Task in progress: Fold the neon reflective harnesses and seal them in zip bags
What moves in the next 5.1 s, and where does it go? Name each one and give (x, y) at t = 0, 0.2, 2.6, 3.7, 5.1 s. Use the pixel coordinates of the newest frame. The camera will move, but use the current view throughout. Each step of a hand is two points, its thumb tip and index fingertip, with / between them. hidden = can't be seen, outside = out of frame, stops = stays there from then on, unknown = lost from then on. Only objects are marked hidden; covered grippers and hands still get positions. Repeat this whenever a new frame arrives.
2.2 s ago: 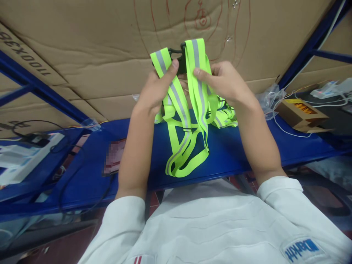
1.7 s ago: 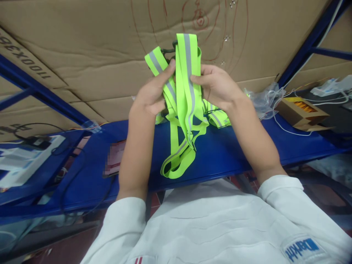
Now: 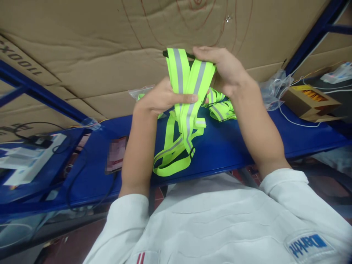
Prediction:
neon reflective harness: (184, 106) (182, 111) (183, 96) (179, 109) (180, 83)
left hand: (202, 102)/(204, 89) (200, 100)/(199, 90) (200, 99)/(201, 95) (181, 87)/(196, 95) (195, 91)/(199, 87)
right hand: (188, 49)/(192, 62) (191, 53)/(192, 60) (181, 69)/(184, 65) (179, 96)/(174, 74) (194, 45)/(186, 60)

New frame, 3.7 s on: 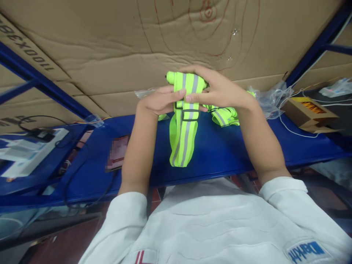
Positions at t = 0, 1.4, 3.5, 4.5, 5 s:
neon reflective harness: (185, 111) (188, 88) (191, 105) (195, 97) (188, 108)
left hand: (190, 92)/(202, 99) (202, 95)/(205, 92) (205, 109)/(207, 100) (206, 112)/(214, 100) (203, 112)/(206, 110)
right hand: (186, 100)/(183, 79) (205, 54)/(195, 67) (189, 90)/(189, 77) (197, 60)/(197, 64) (190, 103)/(192, 85)

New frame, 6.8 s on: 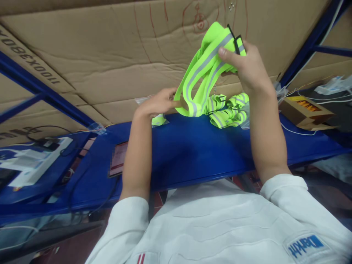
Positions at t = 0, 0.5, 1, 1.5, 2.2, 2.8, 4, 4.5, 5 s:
neon reflective harness: (210, 67) (194, 81) (195, 77) (193, 108) (198, 145) (195, 139) (197, 137) (198, 131) (198, 131)
left hand: (187, 108)/(191, 99) (200, 98)/(201, 84) (195, 97)/(192, 71) (205, 114)/(205, 104) (206, 149)/(208, 148) (202, 140)/(203, 134) (199, 149)/(203, 144) (199, 144)/(203, 141) (201, 138)/(192, 123)
right hand: (216, 51)/(219, 49) (194, 68)/(201, 66) (192, 76)/(197, 45) (192, 93)/(197, 76) (197, 122)/(199, 131) (198, 152)/(195, 121) (197, 138)/(197, 127) (197, 130)/(199, 123) (199, 123)/(195, 132)

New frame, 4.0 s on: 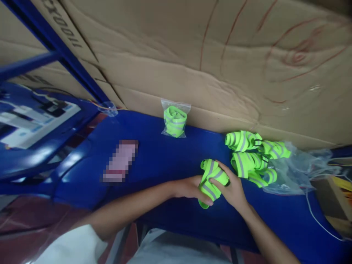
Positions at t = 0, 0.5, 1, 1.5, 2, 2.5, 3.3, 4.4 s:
neon reflective harness: (212, 181) (216, 174) (217, 177) (212, 181) (213, 177) (231, 181) (267, 189) (220, 169)
clear zip bag: hidden hidden hidden hidden hidden hidden (243, 152) (203, 143)
left hand: (212, 212)/(217, 195) (213, 196)/(217, 190) (220, 197)/(214, 161) (219, 196)/(210, 167) (215, 180)/(207, 169) (267, 199)/(266, 189) (244, 177)/(243, 176) (218, 166)/(213, 151)
right hand: (211, 180)/(216, 163) (217, 175)/(221, 162) (224, 172)/(212, 170) (226, 176)/(218, 164) (211, 185)/(212, 168) unknown

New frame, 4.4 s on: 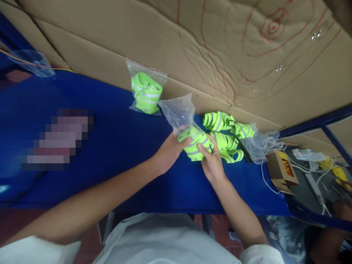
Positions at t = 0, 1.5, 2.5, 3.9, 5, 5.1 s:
neon reflective harness: (196, 144) (188, 130) (175, 175) (180, 180) (181, 187) (181, 187)
clear zip bag: (179, 116) (186, 129) (176, 170) (178, 175) (180, 183) (180, 183)
left hand: (194, 138)/(190, 127) (201, 150)/(201, 146) (181, 144)/(180, 149) (183, 147)/(186, 152) (187, 155)/(188, 157) (187, 155)/(186, 157)
right hand: (198, 145)/(204, 136) (206, 146)/(191, 148) (199, 148)/(199, 154) (194, 155)/(196, 157) (190, 159)/(191, 159) (190, 159)/(190, 159)

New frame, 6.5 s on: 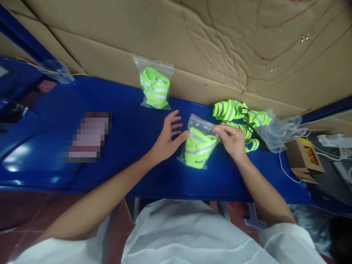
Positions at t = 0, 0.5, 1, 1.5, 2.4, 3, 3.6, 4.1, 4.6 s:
neon reflective harness: (199, 148) (189, 103) (186, 95) (190, 94) stops
clear zip bag: (199, 143) (190, 98) (186, 92) (191, 89) stops
neon reflective harness: (244, 135) (244, 135) (244, 135) (244, 135) (216, 153) (206, 147) (204, 144) (203, 147) (202, 148)
left hand: (189, 132)/(178, 112) (182, 129)/(180, 119) (186, 132)/(186, 125) (188, 135)/(189, 130) (205, 157)/(205, 137) (184, 127)/(181, 120) (190, 143)/(189, 144) (186, 137)/(186, 135) (182, 130)/(182, 124)
right hand: (213, 126)/(212, 128) (201, 81)/(202, 86) (201, 70)/(199, 75) (208, 77)/(211, 71) (208, 158)/(214, 133) (205, 146)/(207, 137) (212, 142)/(211, 129) (221, 144)/(214, 132) (229, 143)/(218, 133)

